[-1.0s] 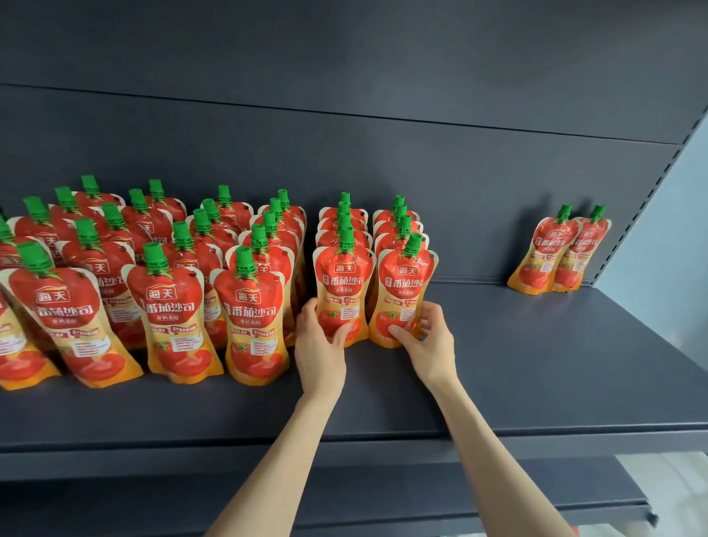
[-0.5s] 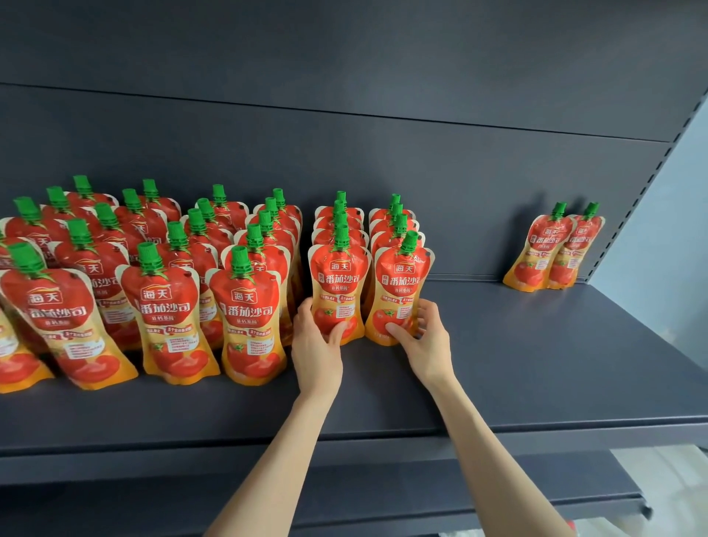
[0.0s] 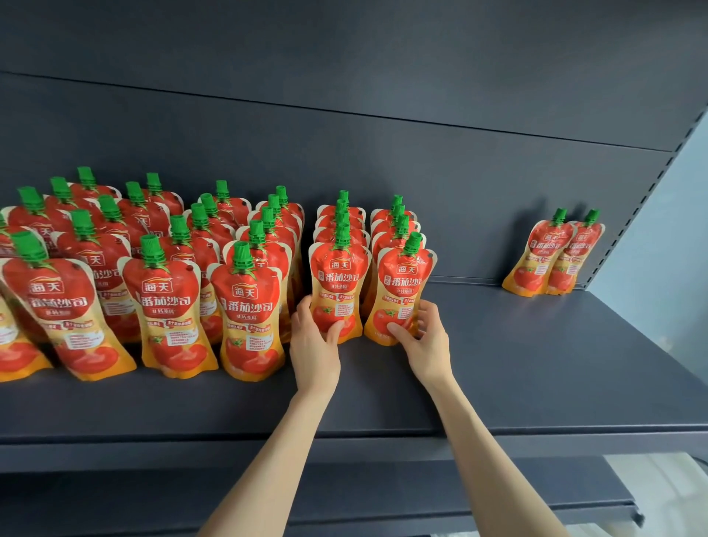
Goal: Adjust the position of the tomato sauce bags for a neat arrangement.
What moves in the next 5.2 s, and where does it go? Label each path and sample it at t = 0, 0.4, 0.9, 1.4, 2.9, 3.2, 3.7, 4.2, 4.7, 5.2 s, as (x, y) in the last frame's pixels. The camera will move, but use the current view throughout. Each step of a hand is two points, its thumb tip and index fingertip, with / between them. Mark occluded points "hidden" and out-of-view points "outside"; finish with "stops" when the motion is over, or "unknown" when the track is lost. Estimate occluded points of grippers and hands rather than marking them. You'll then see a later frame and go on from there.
red tomato sauce pouch with green cap: (538, 257) (538, 257) (538, 257) (538, 257) (553, 249) (587, 252) (654, 379) (505, 485) (332, 381) (339, 333)
red tomato sauce pouch with green cap: (574, 257) (574, 257) (574, 257) (574, 257) (586, 249) (621, 255) (706, 363) (593, 457) (422, 381) (408, 336)
left hand: (340, 317)/(312, 294) (341, 317)/(310, 293) (340, 317)/(312, 294) (342, 324)/(309, 298) (548, 244)/(533, 245) (574, 241)/(564, 240) (621, 354)/(598, 343) (487, 445)/(457, 427) (343, 360)/(319, 340) (355, 340)/(331, 315)
right hand: (391, 322)/(408, 304) (389, 321)/(408, 302) (389, 320)/(408, 302) (394, 322)/(412, 303) (572, 245)/(582, 243) (605, 246)/(600, 244) (661, 324)/(649, 323) (541, 390)/(534, 390) (417, 337)/(414, 331) (394, 332)/(400, 315)

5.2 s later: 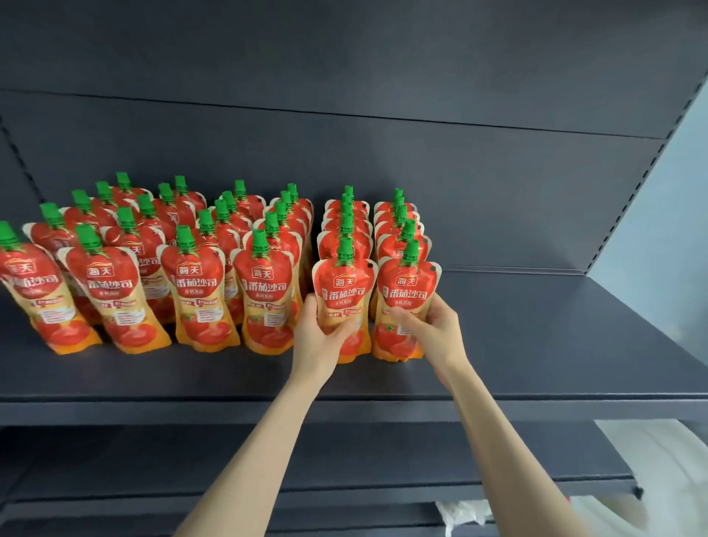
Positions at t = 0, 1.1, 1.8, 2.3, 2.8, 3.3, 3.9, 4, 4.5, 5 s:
left hand: (359, 314)/(337, 293) (345, 326)/(317, 307) (346, 327)/(320, 307) (346, 327)/(320, 306) (347, 327)/(320, 306) (347, 328)/(320, 306) (351, 328)/(321, 306) (354, 326)/(321, 304) (349, 324)/(325, 307) (351, 329)/(320, 302)
right hand: (393, 306)/(399, 292) (396, 328)/(412, 312) stops

